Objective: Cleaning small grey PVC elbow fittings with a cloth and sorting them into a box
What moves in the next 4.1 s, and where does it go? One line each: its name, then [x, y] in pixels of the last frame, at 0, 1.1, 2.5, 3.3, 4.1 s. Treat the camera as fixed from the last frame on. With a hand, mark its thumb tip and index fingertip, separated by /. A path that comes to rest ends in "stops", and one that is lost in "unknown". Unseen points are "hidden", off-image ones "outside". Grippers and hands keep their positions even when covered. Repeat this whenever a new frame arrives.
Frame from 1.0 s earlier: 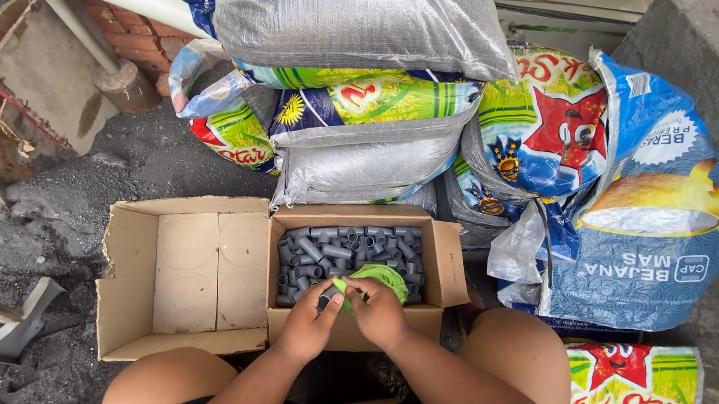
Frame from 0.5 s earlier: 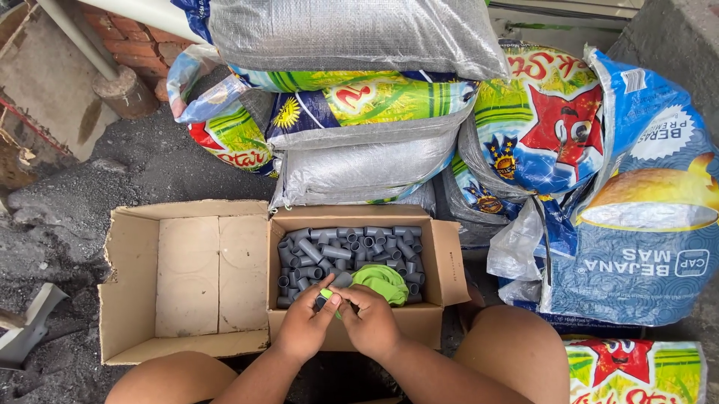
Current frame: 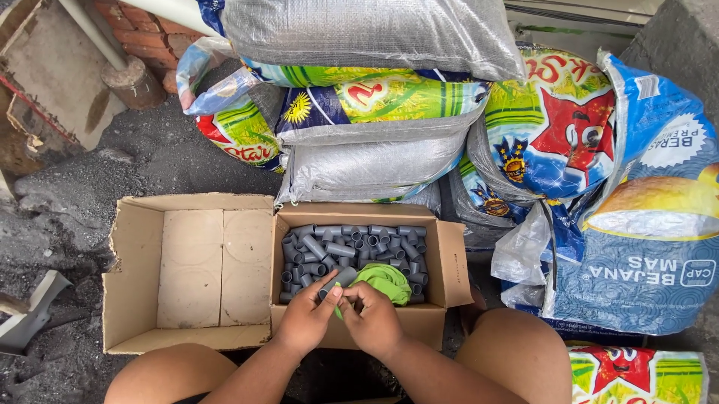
right hand: [339, 299]/[341, 300] [346, 291]/[341, 283] [340, 296]/[335, 292] [339, 294]/[335, 288] [343, 289]/[338, 280]

